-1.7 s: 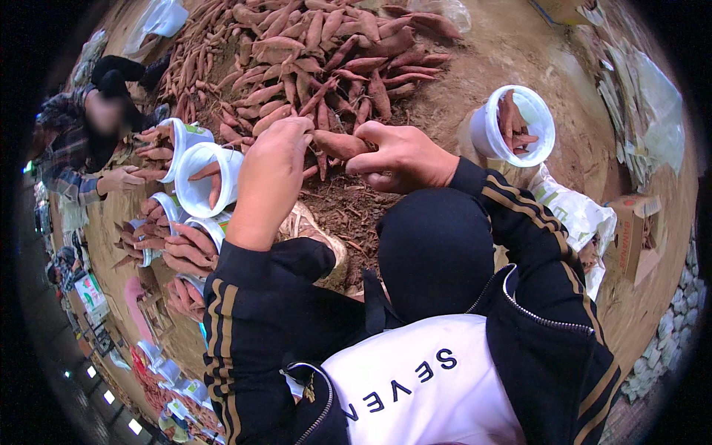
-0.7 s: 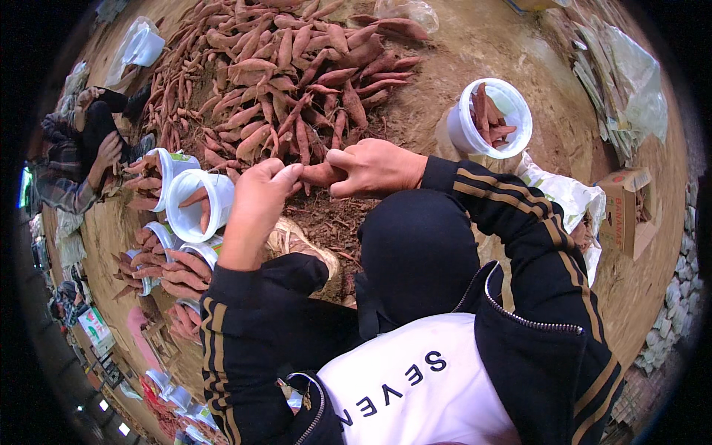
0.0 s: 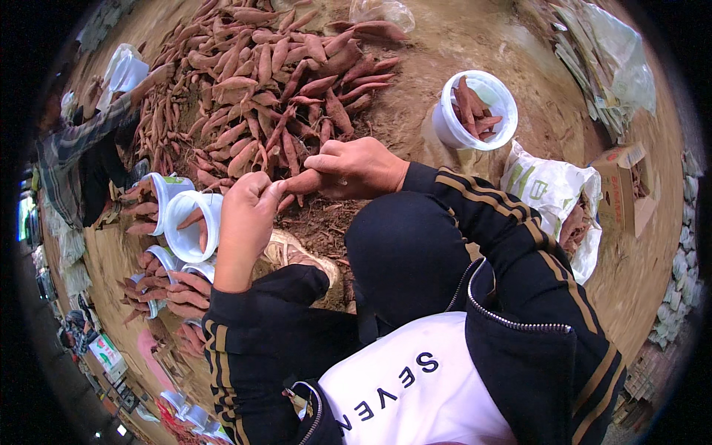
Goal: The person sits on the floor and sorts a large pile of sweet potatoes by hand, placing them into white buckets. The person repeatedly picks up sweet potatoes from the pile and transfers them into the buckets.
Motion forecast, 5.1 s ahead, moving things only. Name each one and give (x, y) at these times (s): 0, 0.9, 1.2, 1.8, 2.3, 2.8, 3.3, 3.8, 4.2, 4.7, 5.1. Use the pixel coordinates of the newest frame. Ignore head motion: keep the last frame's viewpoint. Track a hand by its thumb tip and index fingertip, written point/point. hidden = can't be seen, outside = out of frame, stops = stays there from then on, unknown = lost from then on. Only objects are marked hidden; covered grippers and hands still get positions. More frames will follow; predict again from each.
small tapered sweet potato: (304, 181) (473, 108) (473, 108) (473, 108) hidden hidden hidden hidden hidden hidden hidden
large thick sweet potato: (338, 113) (338, 113) (334, 111) (300, 125) (240, 165) (244, 170) (193, 190) (191, 207) hidden hidden hidden
long dirt-covered sweet potato: (358, 105) (358, 105) (358, 105) (358, 105) (358, 105) (358, 105) (358, 105) (358, 105) (344, 150) (336, 179) (332, 136)
left hand: (281, 185)/(265, 199) (250, 226)/(231, 207) (253, 228)/(235, 207) (256, 179)/(241, 169) (211, 154)/(224, 153) (222, 168)/(230, 162) (190, 195)/(180, 190) (126, 234)/(128, 232) (164, 197)/(171, 191) (172, 189)/(179, 182) (213, 163)/(216, 161)
right hand: (328, 188)/(310, 168) (360, 125)/(364, 116) (343, 134)/(352, 127) (332, 155)/(322, 155) (303, 168)/(292, 140) (305, 181)/(298, 167) (310, 170)/(302, 165) (357, 159)/(352, 153) (362, 148)/(348, 136) (365, 181)/(372, 176) (383, 133)/(383, 138)

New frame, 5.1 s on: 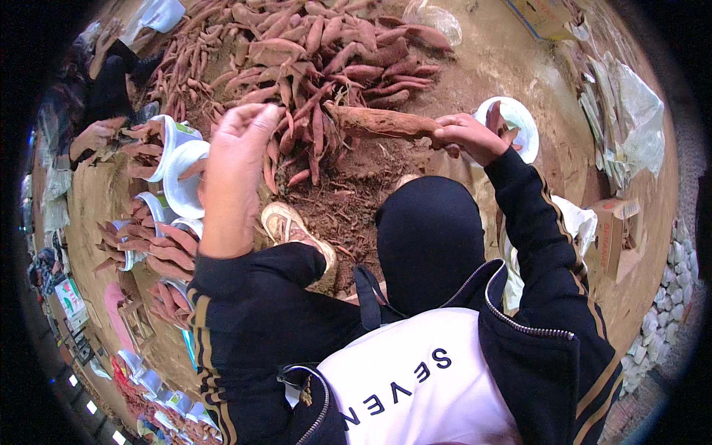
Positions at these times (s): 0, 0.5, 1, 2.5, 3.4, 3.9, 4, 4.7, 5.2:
long dirt-covered sweet potato: (384, 122) (336, 114) (384, 79) (355, 99) hidden hidden hidden (179, 186) (179, 186)
slender brownish sweet potato: (318, 131) (318, 131) (318, 131) (318, 131) (318, 131) (318, 131) (319, 123) (309, 106) (246, 115)
left hand: (273, 108)/(271, 108) (256, 109)/(273, 109) (304, 119)/(310, 130) (286, 140)/(279, 162) (129, 185)/(135, 184) (155, 159)/(162, 149) (163, 151)/(170, 143) (240, 118)/(237, 113) (269, 140)/(265, 132)
right hand: (434, 133)/(429, 138) (410, 117)/(409, 100) (403, 47)/(415, 42) (410, 33)/(379, 41) (188, 150)/(193, 143) (321, 159)/(323, 150) (312, 157)/(312, 147) (330, 69)/(323, 70) (324, 64)/(320, 67)

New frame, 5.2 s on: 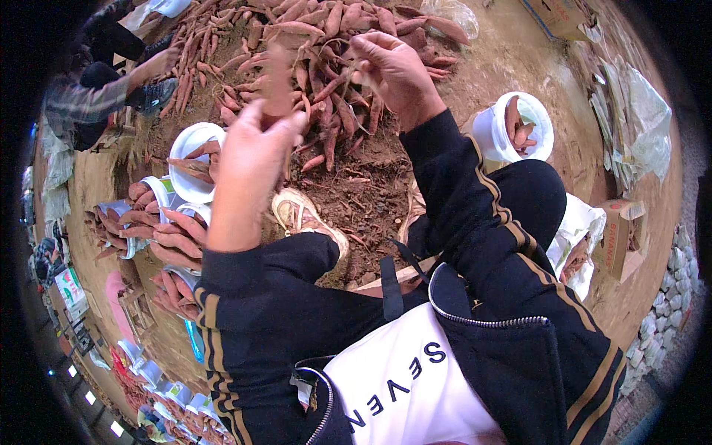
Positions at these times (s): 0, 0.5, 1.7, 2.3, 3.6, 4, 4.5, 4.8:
slender brownish sweet potato: (278, 87) (208, 126) (221, 112) (314, 117) (347, 95) (554, 73) (532, 122) hidden
slender reddish sweet potato: (345, 115) (347, 119) (250, 109) (351, 155) (376, 166) (592, 91) (533, 138) hidden
left hand: (301, 115)/(294, 108) (206, 100)/(216, 104) (202, 101)/(229, 93) (315, 121)/(332, 105) (362, 119)/(347, 93) (276, 90)/(263, 74) (272, 102)/(268, 91) (267, 83)/(260, 74)
right hand: (358, 43)/(353, 47) (344, 154)/(350, 149) (285, 175)/(290, 186) (337, 50)/(328, 64) (329, 85)/(318, 101) (571, 47)/(571, 44) (539, 105)/(541, 103) (545, 102)/(549, 103)

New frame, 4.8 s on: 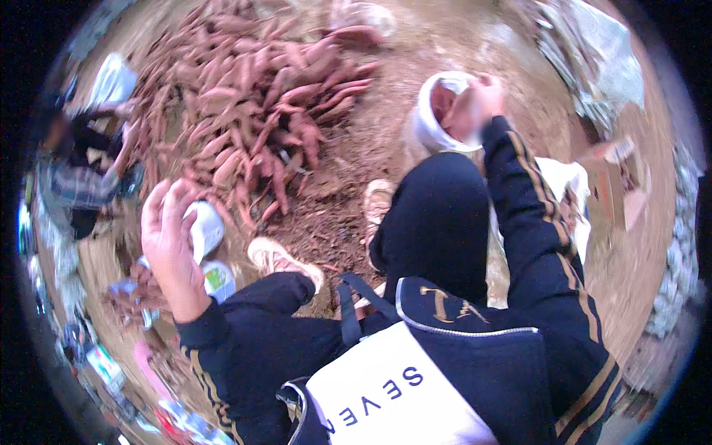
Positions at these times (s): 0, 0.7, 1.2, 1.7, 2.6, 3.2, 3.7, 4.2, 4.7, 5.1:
short plump reddish sweet potato: hidden (256, 175) (261, 173) (245, 173) (199, 197) (398, 100) hidden hidden hidden hidden
left hand: (168, 192)/(168, 180) (146, 207)/(149, 198) (144, 223)/(150, 213) (146, 208)/(152, 201) (148, 191)/(164, 213) (160, 195)/(168, 199) (138, 228)/(141, 225) (175, 208)/(175, 218) (172, 205)/(171, 215) (162, 214)/(165, 223)
right hand: (471, 75)/(478, 73) (281, 173)/(285, 164) (281, 166)/(290, 155) (261, 180)/(254, 178) (223, 217)/(203, 177) (431, 75)/(416, 82) (262, 186)/(266, 177) (243, 202)/(242, 193) (227, 185)/(229, 178) (216, 175)/(220, 171)

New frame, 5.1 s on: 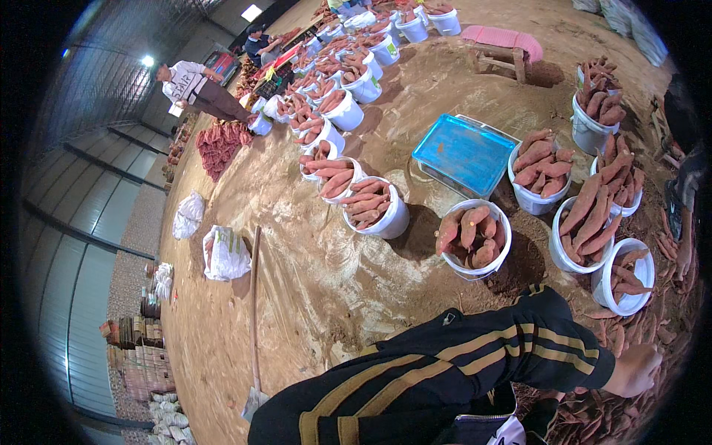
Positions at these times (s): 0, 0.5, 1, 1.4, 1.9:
left hand: (645, 380)/(643, 373) (646, 379)/(642, 377) (644, 382)/(643, 379) (661, 367)/(657, 367) (655, 362)/(647, 366)
right hand: (625, 346)/(624, 344) (626, 348)/(624, 345) (624, 352)/(621, 348) (614, 386)/(612, 379) (599, 423)/(609, 411)

